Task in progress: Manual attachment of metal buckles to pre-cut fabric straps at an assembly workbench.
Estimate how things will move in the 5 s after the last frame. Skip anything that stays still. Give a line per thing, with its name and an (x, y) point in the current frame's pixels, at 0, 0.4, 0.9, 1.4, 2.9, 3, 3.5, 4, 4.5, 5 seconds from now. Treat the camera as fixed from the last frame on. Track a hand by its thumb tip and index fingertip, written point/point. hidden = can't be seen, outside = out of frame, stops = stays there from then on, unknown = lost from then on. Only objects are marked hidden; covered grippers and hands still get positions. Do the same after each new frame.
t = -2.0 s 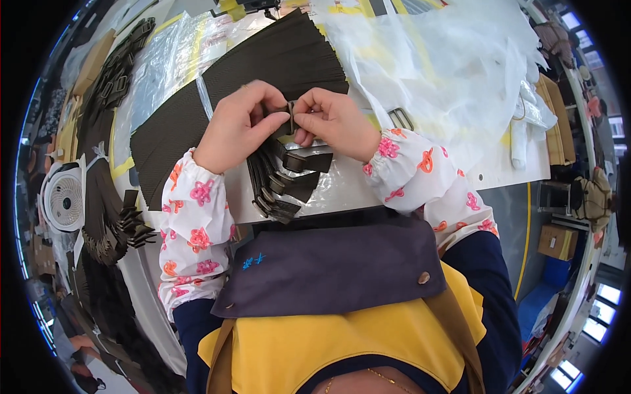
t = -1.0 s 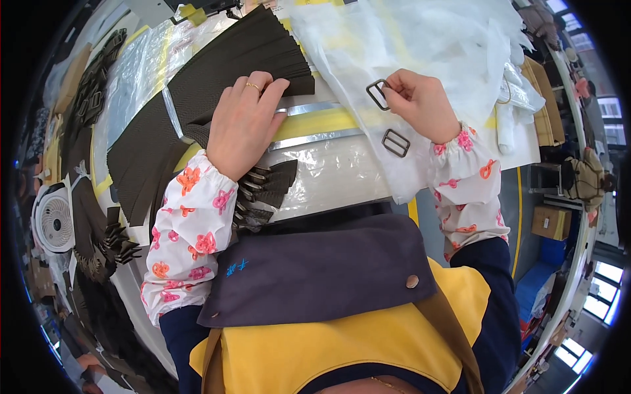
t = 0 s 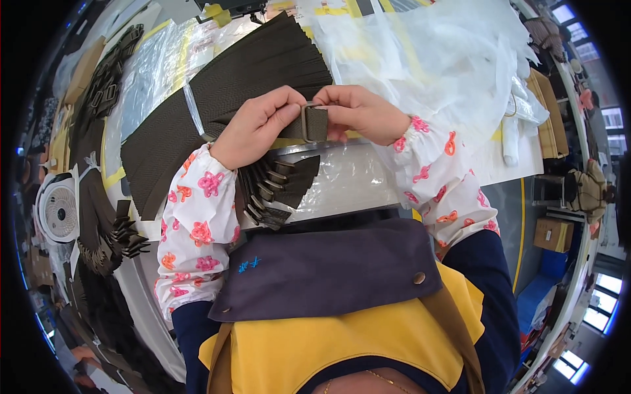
metal slide buckle: (310, 122) (290, 121) (273, 123) (291, 126) hidden hidden hidden hidden hidden hidden
metal slide buckle: hidden hidden hidden hidden (367, 105) (356, 82) (291, 107) (273, 118) (265, 121) (291, 133)
left hand: (299, 110)/(301, 110) (287, 122)/(286, 108) (260, 123)/(252, 118) (291, 138)/(282, 119) (288, 100)/(288, 94) (285, 95)/(286, 90) (280, 96)/(282, 84) (262, 122)/(260, 118) (256, 121)/(249, 118) (295, 154)/(279, 140)
right hand: (320, 111)/(314, 116) (294, 110)/(293, 110) (274, 125)/(278, 127) (324, 129)/(325, 124) (368, 106)/(359, 102) (362, 79)/(345, 77) (301, 100)/(293, 102) (278, 121)/(281, 116) (273, 130)/(278, 126) (337, 129)/(340, 119)

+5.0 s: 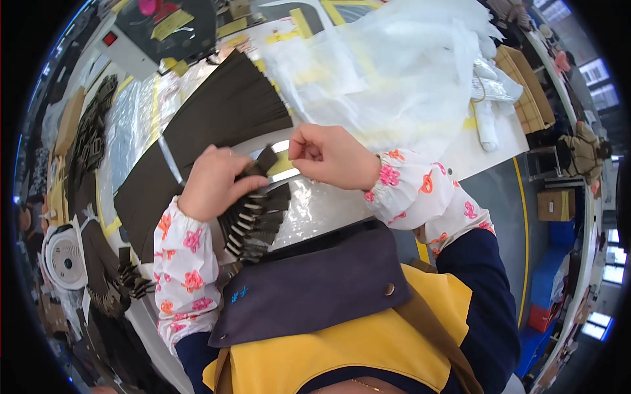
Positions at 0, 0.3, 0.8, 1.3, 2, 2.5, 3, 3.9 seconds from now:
tied bundle of dark olive straps: (187, 158) (201, 137) stops
white wrapping sheet: (380, 94) (380, 94) (379, 88) (382, 75) (391, 60) outside outside outside
white wrapping with buckles inside: hidden hidden (431, 35) (431, 35) (431, 35) (431, 35) (431, 35) (381, 104)
left hand: (266, 186)/(251, 175) (277, 179)/(277, 162) (301, 85)/(329, 71) (247, 96)/(272, 90) (255, 48)/(281, 32) outside outside (383, 67)/(389, 78)
right hand: (300, 156)/(301, 146) (449, 68)/(465, 57) (411, 147)/(406, 135) (458, 82)/(491, 45) (454, 93)/(428, 71) (471, 6)/outside (445, 12)/outside (399, 81)/(374, 80)

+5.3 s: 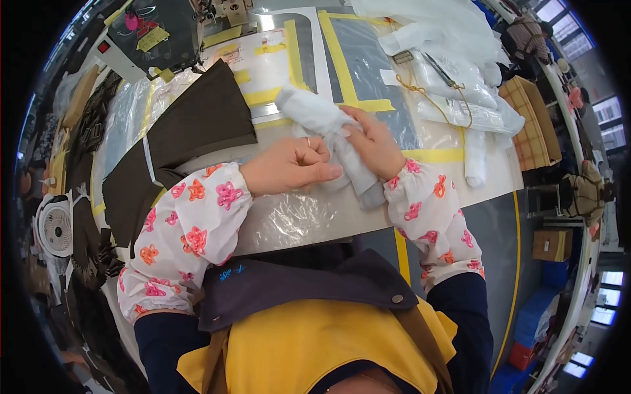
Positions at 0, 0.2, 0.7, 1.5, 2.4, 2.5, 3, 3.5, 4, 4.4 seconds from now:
white wrapping with buckles inside: (333, 138) (336, 130) (356, 122) (361, 128) (389, 86) (376, 81) (378, 78) (362, 71) (375, 82) (375, 100)
left hand: (329, 155)/(315, 162) (316, 122)/(310, 115) (316, 120)/(333, 107) (334, 137)/(338, 102) (353, 94)/(365, 58) (343, 105)/(358, 76) (326, 85)/(351, 79) (290, 125)/(302, 113) (317, 138)/(344, 122) (311, 165)/(341, 144)
right hand: (344, 134)/(339, 111) (353, 114)/(339, 103) (378, 101)/(357, 101) (393, 93)/(362, 90) (402, 71)/(411, 59) (375, 70)/(387, 50) (407, 47)/(412, 47) (427, 24)/(435, 34) (436, 41)/(451, 47) (448, 39)/(465, 29)

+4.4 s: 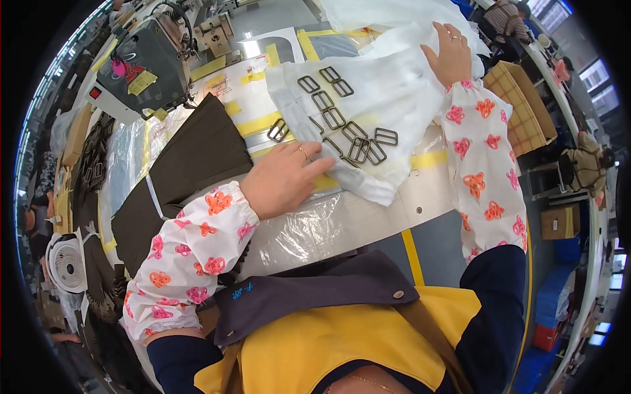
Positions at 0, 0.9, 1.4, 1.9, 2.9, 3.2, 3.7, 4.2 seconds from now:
tied bundle of dark olive straps: (177, 182) (161, 198) (164, 189) (164, 195) (159, 192) (161, 189) (162, 192) (167, 192)
white wrapping with buckles inside: (360, 113) (326, 124) stops
metal slide buckle: hidden (328, 138) (246, 144) (251, 160) (215, 190) (206, 186) (211, 201) hidden
left hand: (308, 183)/(334, 160) (218, 186)/(223, 169) (195, 171)/(197, 165) (234, 204)/(237, 195) (204, 191)/(203, 184) (196, 195)/(192, 192) (223, 202)/(208, 192) (233, 225)/(229, 223)
right hand: (424, 38)/(438, 25) (335, 139)/(336, 135) (252, 145)/(249, 138) (256, 155)/(251, 151) (218, 184)/(220, 181) (212, 191)/(215, 191) (226, 201)/(230, 196) (294, 117)/(282, 114)

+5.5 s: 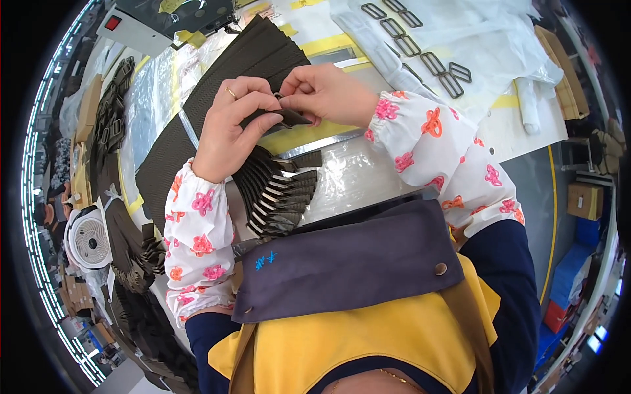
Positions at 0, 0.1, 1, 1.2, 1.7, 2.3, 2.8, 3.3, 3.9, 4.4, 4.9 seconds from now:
tied bundle of dark olive straps: (204, 123) (204, 123) (211, 123) (214, 121) (205, 129) (191, 134) (202, 128) (202, 123) (206, 121) (214, 124) (212, 129)
metal slide buckle: (279, 102) (279, 112) (287, 141) hidden hidden hidden hidden hidden hidden hidden hidden
metal slide buckle: (433, 63) (433, 63) (433, 63) (427, 57) (414, 45) (328, 75) (278, 114) (255, 123) (257, 119) hidden hidden
metal slide buckle: (451, 85) (451, 85) (451, 85) (451, 85) (451, 85) (451, 85) (451, 85) (451, 85) (451, 85) (453, 81) (431, 72)
left hand: (274, 112)/(273, 102) (269, 119)/(269, 112) (295, 151)/(270, 145) (298, 146)/(286, 146) (282, 102)/(287, 80) (287, 93)/(287, 85) (268, 99)/(272, 92) (243, 130)/(239, 128) (259, 119)/(251, 111) (303, 151)/(281, 150) (283, 106)/(293, 93)
right hand: (285, 103)/(285, 103) (278, 109)/(284, 108) (326, 114)/(329, 105) (417, 59)/(424, 49) (416, 50)/(422, 45) (337, 65)/(329, 62) (281, 109)/(282, 104) (264, 125)/(270, 124) (266, 123)/(274, 115) (441, 80)/(450, 71) (432, 76)/(433, 70)

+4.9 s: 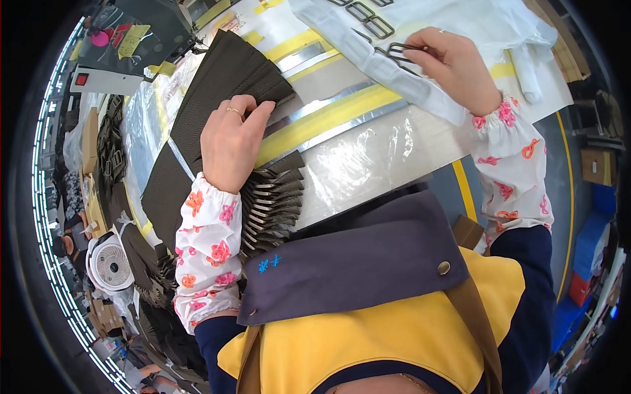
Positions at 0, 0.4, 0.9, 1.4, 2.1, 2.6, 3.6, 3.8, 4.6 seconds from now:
metal slide buckle: (406, 53) (270, 98) (271, 124) (263, 129) (235, 135) (262, 154) hidden hidden hidden
metal slide buckle: (442, 46) (442, 46) (442, 46) (442, 46) (442, 46) (442, 46) (350, 82) (328, 117) (251, 124)
left hand: (260, 116)/(267, 103) (239, 114)/(239, 110) (257, 125)/(259, 120) (254, 138)/(256, 123) (234, 135)/(226, 130) (282, 162)/(265, 154) (264, 125)/(266, 115) (249, 119)/(248, 111) (247, 129)/(245, 116)
right hand: (410, 56)/(411, 49) (281, 90)/(273, 88) (290, 118)/(276, 114) (266, 118)/(262, 107) (247, 138)/(254, 131) (333, 101)/(332, 89) (345, 78)/(345, 78) (318, 117)/(329, 112) (255, 117)/(257, 118)

